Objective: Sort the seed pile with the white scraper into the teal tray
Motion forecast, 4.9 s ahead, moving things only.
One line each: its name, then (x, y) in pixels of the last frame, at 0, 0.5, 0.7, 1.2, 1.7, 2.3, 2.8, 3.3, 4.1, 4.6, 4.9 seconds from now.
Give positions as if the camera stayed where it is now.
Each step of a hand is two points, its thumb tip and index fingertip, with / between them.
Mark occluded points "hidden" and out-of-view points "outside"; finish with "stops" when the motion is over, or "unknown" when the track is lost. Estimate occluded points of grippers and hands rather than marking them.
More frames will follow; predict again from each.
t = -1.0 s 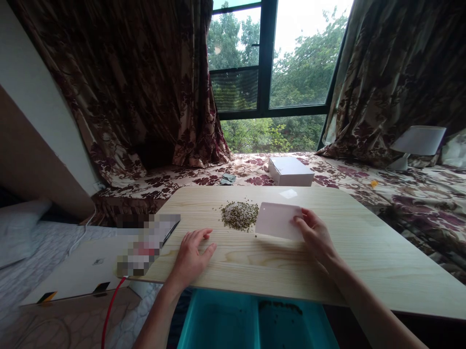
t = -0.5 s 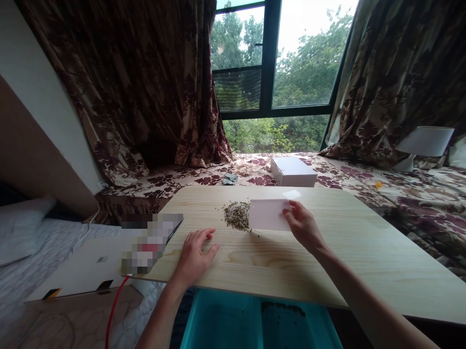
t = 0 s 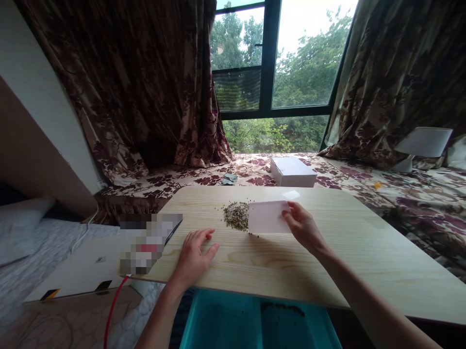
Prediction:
white plastic scraper: (270, 217) (277, 222) (272, 221) (270, 217) (269, 219) (261, 219) (258, 230) (271, 278) (284, 211) (283, 217) (281, 218)
right hand: (282, 210)/(280, 205) (291, 215)/(289, 209) (286, 214)/(284, 208) (283, 211)/(280, 206) (282, 211)/(279, 206) (273, 211)/(270, 208) (267, 219)/(264, 216) (278, 251)/(279, 250) (297, 207)/(296, 205) (296, 212)/(294, 208) (294, 213)/(292, 208)

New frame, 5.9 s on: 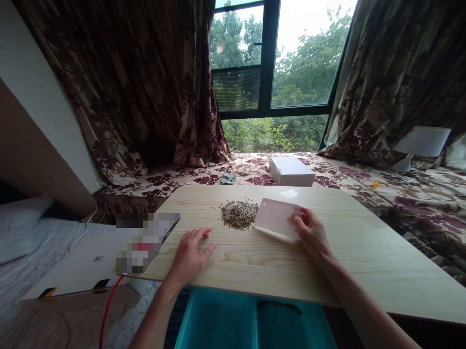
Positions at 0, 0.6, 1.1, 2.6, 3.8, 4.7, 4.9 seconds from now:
white plastic scraper: (277, 219) (275, 220) (276, 221) (258, 222) (281, 282) (278, 230) (273, 233)
right hand: (292, 214)/(291, 208) (289, 214)/(289, 209) (290, 214)/(289, 208) (271, 214)/(268, 210) (287, 251)/(289, 252) (290, 227)/(292, 223) (285, 231)/(286, 227)

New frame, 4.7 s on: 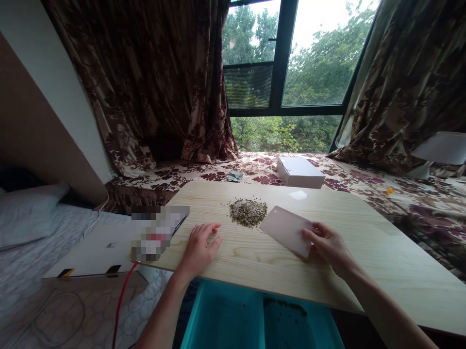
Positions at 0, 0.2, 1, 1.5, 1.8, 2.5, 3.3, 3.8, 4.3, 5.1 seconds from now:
white plastic scraper: (288, 231) (283, 234) (258, 280) (296, 222) (294, 226) (280, 232) (283, 236) (272, 236) (257, 256) (292, 216)
right hand: (301, 229)/(302, 225) (295, 232)/(296, 228) (276, 265)/(274, 262) (310, 220)/(311, 218) (309, 225)/(310, 222) (294, 230)/(296, 227) (296, 232)/(297, 229) (286, 233)/(287, 232) (272, 249)/(271, 247) (306, 212)/(306, 208)

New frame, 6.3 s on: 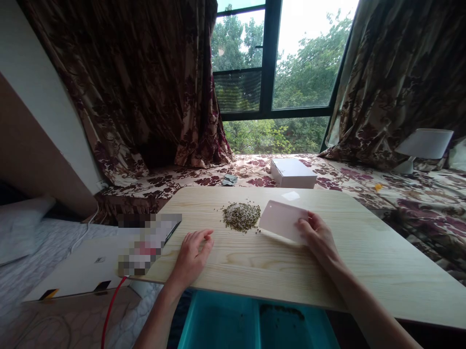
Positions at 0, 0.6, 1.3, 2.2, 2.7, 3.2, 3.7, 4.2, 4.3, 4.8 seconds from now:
white plastic scraper: (282, 223) (281, 223) (280, 224) (279, 228) (265, 230) (279, 271) (286, 228) (286, 232) stops
right hand: (298, 218)/(296, 213) (296, 218)/(295, 212) (294, 219)/(293, 212) (294, 221)/(291, 214) (276, 220)/(274, 218) (288, 244)/(283, 240) (301, 223)/(299, 217) (299, 226)/(298, 221) stops

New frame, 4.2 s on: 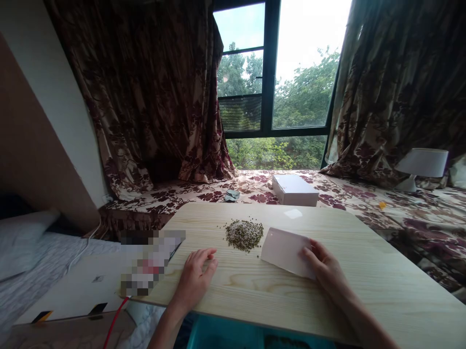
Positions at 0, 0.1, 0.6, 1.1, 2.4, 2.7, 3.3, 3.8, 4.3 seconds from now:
white plastic scraper: (288, 252) (288, 252) (288, 252) (288, 253) (286, 240) stops
right hand: (301, 246)/(300, 241) (301, 246)/(300, 240) (302, 247)/(301, 241) (302, 247)/(302, 241) (299, 236)/(297, 230) stops

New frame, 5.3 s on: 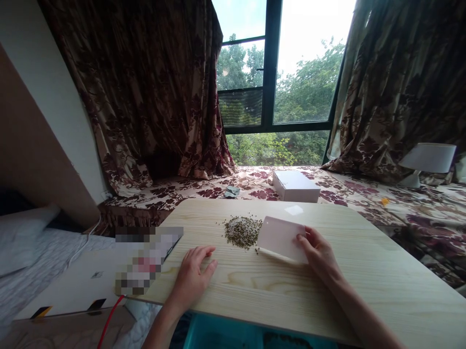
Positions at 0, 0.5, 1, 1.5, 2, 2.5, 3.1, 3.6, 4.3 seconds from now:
white plastic scraper: (282, 239) (281, 241) (276, 240) (273, 247) (262, 250) (273, 292) (283, 235) (279, 236) (278, 238)
right hand: (297, 234)/(295, 228) (295, 234)/(294, 228) (290, 234)/(288, 228) (283, 236)/(281, 231) (272, 240)/(271, 238) (282, 269)/(282, 270) (298, 231)/(298, 227) (292, 230)/(291, 226) (289, 230)/(287, 228)

